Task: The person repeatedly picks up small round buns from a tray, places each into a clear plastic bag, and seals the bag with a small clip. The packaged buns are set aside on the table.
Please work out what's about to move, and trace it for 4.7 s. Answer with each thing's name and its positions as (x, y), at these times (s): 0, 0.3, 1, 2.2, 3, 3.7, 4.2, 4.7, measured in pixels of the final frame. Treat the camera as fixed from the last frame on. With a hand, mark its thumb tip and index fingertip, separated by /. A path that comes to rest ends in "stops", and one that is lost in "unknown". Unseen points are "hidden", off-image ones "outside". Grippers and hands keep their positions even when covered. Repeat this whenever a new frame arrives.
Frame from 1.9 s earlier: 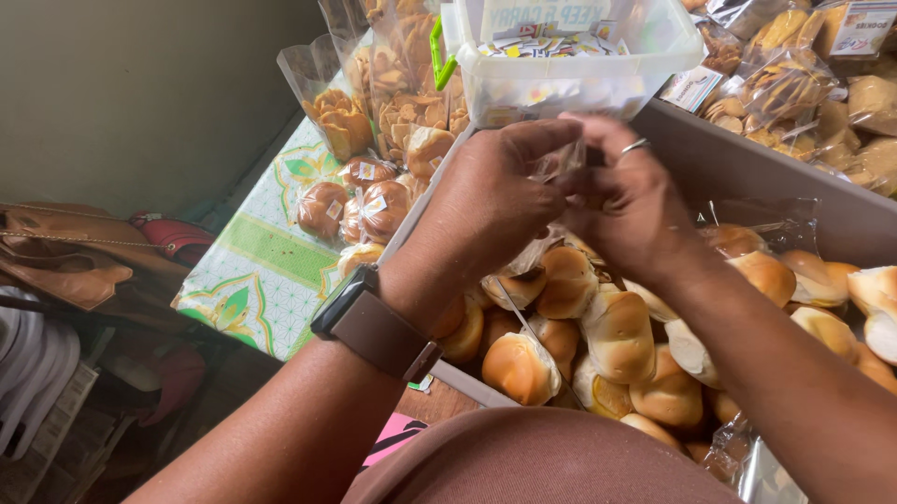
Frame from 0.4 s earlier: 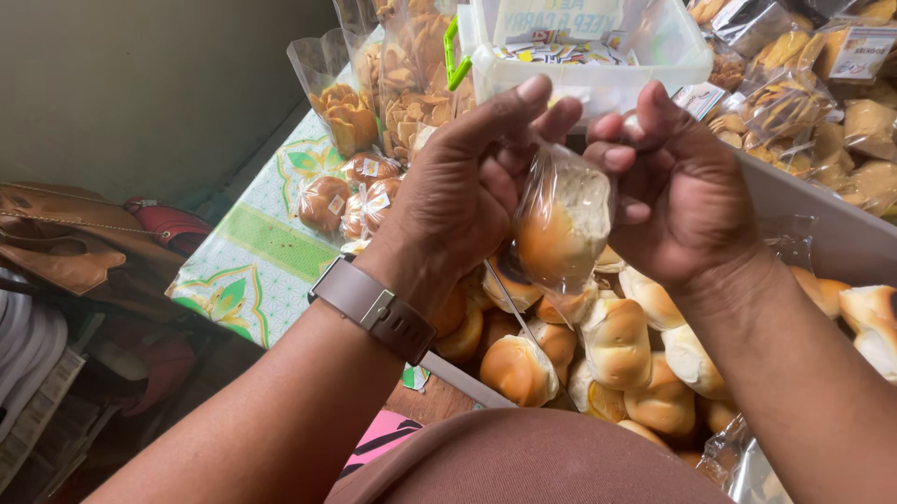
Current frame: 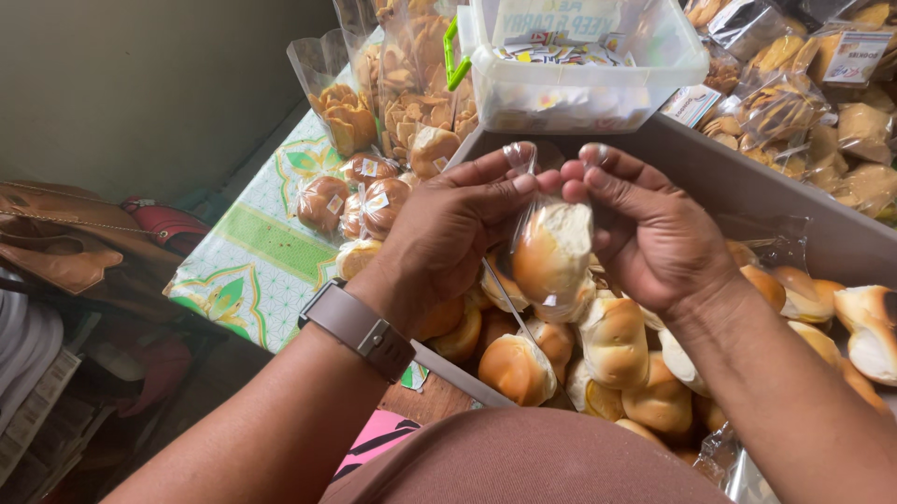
bun wrapped in clear plastic: (552, 252) (528, 271) (535, 290) (518, 266) (532, 253) (538, 285) (534, 276) (547, 254)
left hand: (521, 177)/(535, 157) (535, 217)/(526, 188) (547, 211)/(562, 159) (521, 222)/(504, 226) (536, 201)/(524, 193) (541, 210)/(549, 141) (535, 251)/(536, 237) (542, 245)/(533, 244)
right hand: (597, 175)/(591, 159) (574, 207)/(561, 196) (570, 204)/(559, 201) (579, 245)/(576, 250) (586, 212)/(569, 202) (562, 209)/(552, 205) (559, 241)/(546, 254) (580, 234)/(571, 228)

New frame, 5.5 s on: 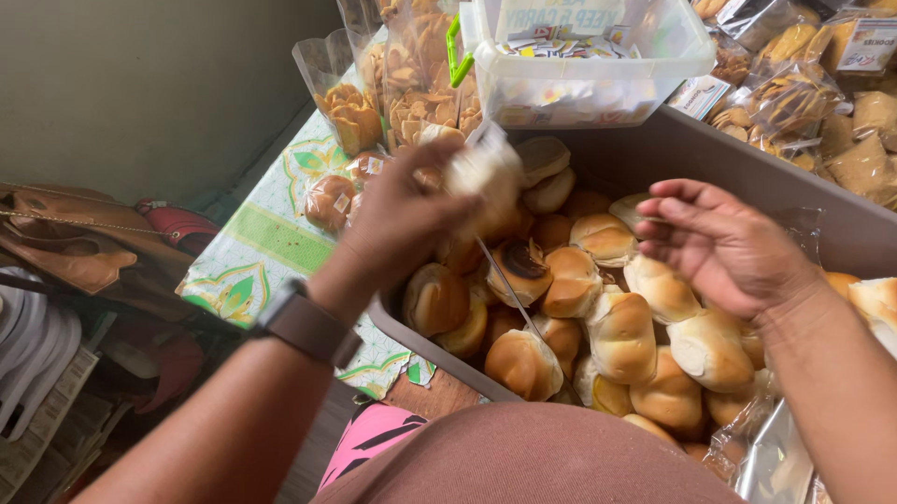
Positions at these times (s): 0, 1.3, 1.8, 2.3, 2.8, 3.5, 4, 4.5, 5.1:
bun wrapped in clear plastic: (485, 175) (422, 174) stops
clear plastic bag: (799, 231) (644, 139) (617, 187) (566, 238) (555, 269) (523, 203) (556, 237) (545, 247) (482, 243)
round golden bun: (631, 210) (631, 210) (631, 210) (631, 210) (631, 210) (661, 197) (591, 150) (541, 238) (484, 242)
left hand: (475, 203)/(460, 152) (523, 163)/(535, 165) (507, 177)/(516, 169) (591, 273)/(563, 224) (497, 263)/(523, 256) (476, 221)/(493, 169) (539, 242)/(546, 210) (529, 254)/(537, 183) (580, 271)/(606, 182)
right hand: (674, 208)/(660, 195) (770, 135)/(767, 142) (748, 178)/(738, 173) (574, 239)/(566, 236) (602, 274)/(601, 268) (661, 215)/(673, 180) (607, 169)/(656, 114) (536, 260)/(546, 202) (546, 246)/(538, 226)

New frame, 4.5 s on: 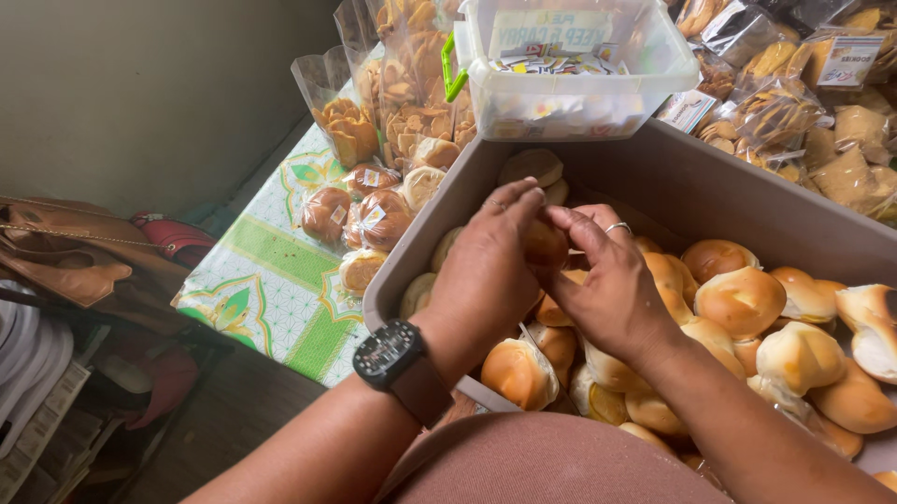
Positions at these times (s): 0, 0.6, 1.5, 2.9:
clear plastic bag: (547, 252) (487, 248) (547, 194) (563, 224)
round golden bun: (544, 241) (490, 244) (520, 234) (535, 261)
left hand: (531, 261)/(539, 192) (580, 277)/(605, 192) (511, 209)/(530, 146) (543, 210)/(556, 143)
right hand: (538, 267)/(547, 211) (547, 254)/(539, 234) (610, 22)/(602, 25) (577, 197)/(562, 181)

